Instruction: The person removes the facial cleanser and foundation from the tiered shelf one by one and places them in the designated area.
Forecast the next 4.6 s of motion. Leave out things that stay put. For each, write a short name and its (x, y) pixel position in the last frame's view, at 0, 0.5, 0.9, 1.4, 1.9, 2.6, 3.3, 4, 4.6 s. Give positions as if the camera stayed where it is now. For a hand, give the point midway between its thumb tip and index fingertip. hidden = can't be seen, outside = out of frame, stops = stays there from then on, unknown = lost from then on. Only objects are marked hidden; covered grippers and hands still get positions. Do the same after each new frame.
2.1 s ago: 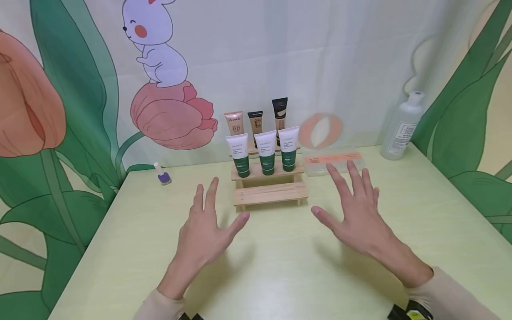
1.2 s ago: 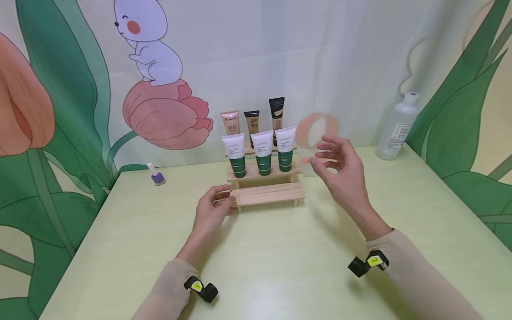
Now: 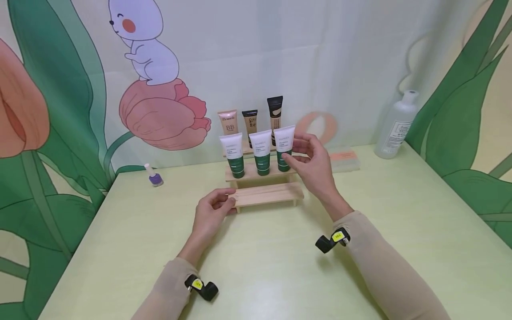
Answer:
white and green cleanser tube: (284, 148) (284, 148) (285, 148) (301, 138) (331, 130) (378, 130) (411, 141) (414, 165) (407, 180)
right hand: (286, 147) (283, 151) (283, 151) (297, 141) (324, 134) (367, 134) (398, 144) (403, 166) (395, 179)

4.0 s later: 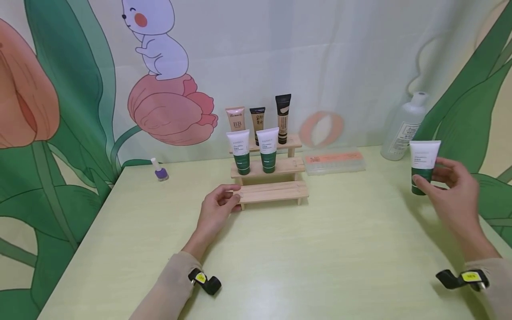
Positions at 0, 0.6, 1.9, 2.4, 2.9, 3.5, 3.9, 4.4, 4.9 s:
white and green cleanser tube: (422, 166) (414, 182) (404, 187) (405, 188) stops
right hand: (410, 168) (401, 181) (396, 185) (398, 184) (411, 176) (394, 170) (359, 154) (312, 145) (283, 145)

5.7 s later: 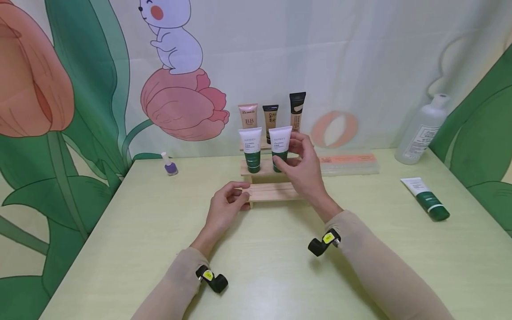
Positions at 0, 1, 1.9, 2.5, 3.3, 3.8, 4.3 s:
white and green cleanser tube: (280, 149) (289, 144) (350, 135) (387, 137) (397, 162) (395, 179) (389, 188)
right hand: (279, 147) (287, 144) (341, 136) (375, 136) (386, 159) (385, 175) (379, 184)

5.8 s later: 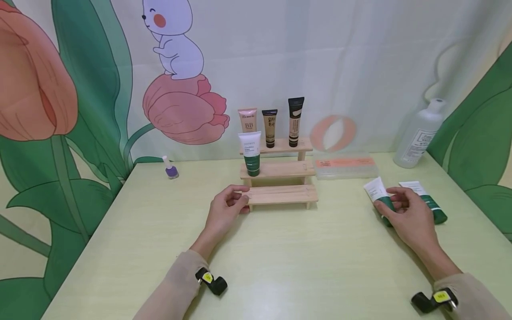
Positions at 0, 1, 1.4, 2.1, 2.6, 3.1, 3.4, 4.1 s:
right hand: (371, 193) (382, 187) (386, 185) (362, 177) (336, 166) (320, 162) (308, 156) (283, 153)

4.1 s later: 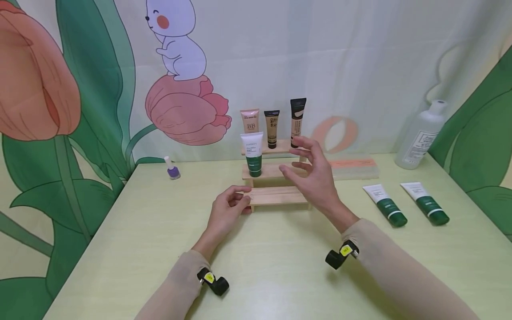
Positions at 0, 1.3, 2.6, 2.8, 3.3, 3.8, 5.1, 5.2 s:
white and green cleanser tube: (254, 155) (254, 155) (259, 153) (269, 151) (315, 147) (343, 157) (348, 193) (347, 194)
right hand: (284, 154) (260, 152) (259, 152) (268, 151) (310, 148) (336, 156) (340, 187) (340, 188)

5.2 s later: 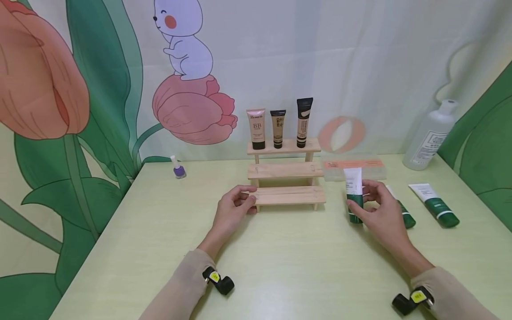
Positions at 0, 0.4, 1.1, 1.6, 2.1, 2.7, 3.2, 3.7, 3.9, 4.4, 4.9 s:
white and green cleanser tube: (354, 195) (353, 197) (350, 202) (351, 203) (351, 207) (351, 207) (351, 207) (351, 207) (351, 207) hidden hidden
right hand: (346, 189) (345, 190) (343, 193) (346, 192) (352, 188) (353, 180) (330, 151) (314, 134) (309, 131) (303, 126) (300, 124)

